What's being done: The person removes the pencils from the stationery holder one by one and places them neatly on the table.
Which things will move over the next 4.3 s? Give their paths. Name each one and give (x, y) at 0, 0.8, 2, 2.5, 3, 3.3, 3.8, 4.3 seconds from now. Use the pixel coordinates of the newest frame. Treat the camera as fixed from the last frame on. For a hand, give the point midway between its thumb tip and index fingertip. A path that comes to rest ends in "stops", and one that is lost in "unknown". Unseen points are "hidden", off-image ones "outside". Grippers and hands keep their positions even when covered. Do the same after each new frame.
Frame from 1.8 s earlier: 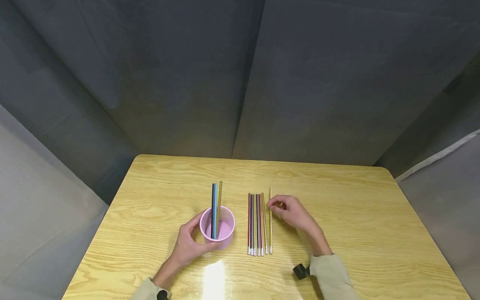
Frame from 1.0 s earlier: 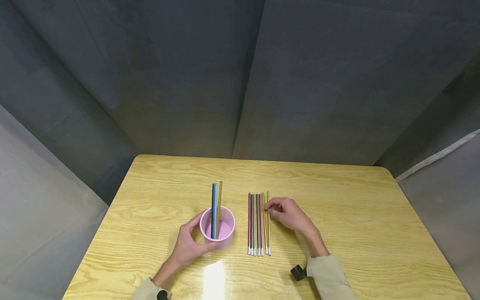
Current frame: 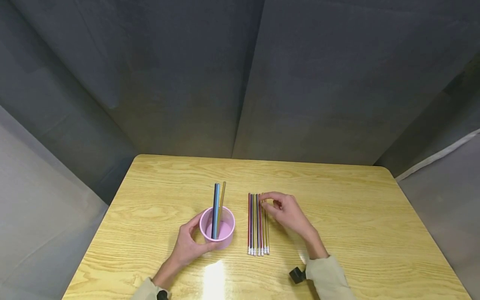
yellow pencil: (221, 208) (221, 208) (222, 210) (225, 209) (230, 206) (232, 206) (236, 204) (244, 198)
right hand: (267, 201) (241, 211) (231, 207) (233, 207) (237, 204) (240, 203) (247, 200) (254, 195)

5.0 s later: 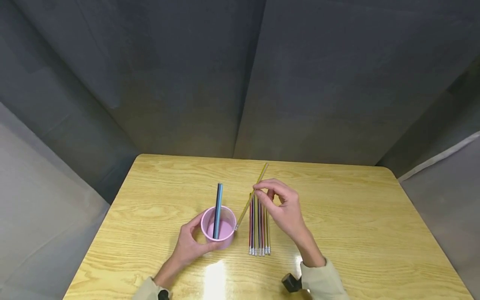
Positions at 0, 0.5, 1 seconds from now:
yellow pencil: (252, 196) (257, 199) (263, 206)
right hand: (263, 190) (267, 192) (271, 196)

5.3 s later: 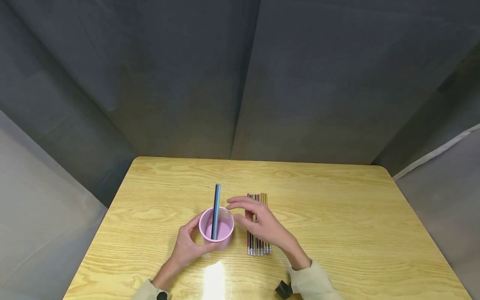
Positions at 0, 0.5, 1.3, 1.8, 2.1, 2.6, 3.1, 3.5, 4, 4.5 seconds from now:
light blue pencil: (217, 212) (217, 212) (217, 212) (224, 211) (228, 210) (229, 211) (234, 208) (238, 206) (243, 203) (248, 199)
right hand: (238, 211) (228, 217) (226, 212) (233, 209) (236, 208) (237, 211) (242, 206) (248, 201) (254, 196) (259, 193)

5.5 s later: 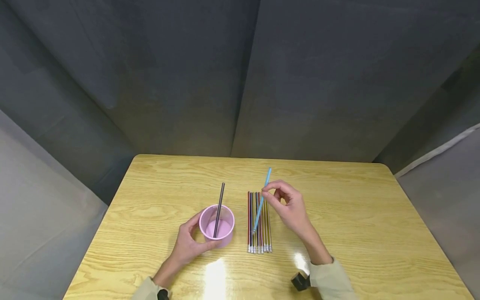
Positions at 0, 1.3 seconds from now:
light blue pencil: (262, 202) (274, 217)
right hand: (270, 192) (279, 203)

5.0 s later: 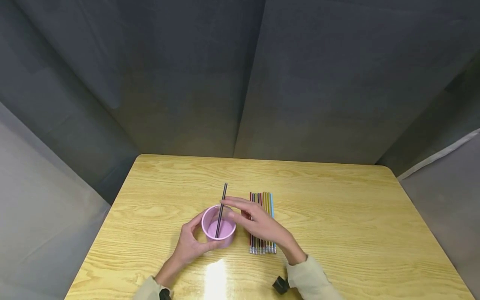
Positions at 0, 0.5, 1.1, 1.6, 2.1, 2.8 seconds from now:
dark striped pencil: (221, 210) (222, 209) (231, 204) (238, 200) (252, 195) (271, 202)
right hand: (233, 207) (233, 206) (240, 199) (249, 193) (262, 187) (277, 191)

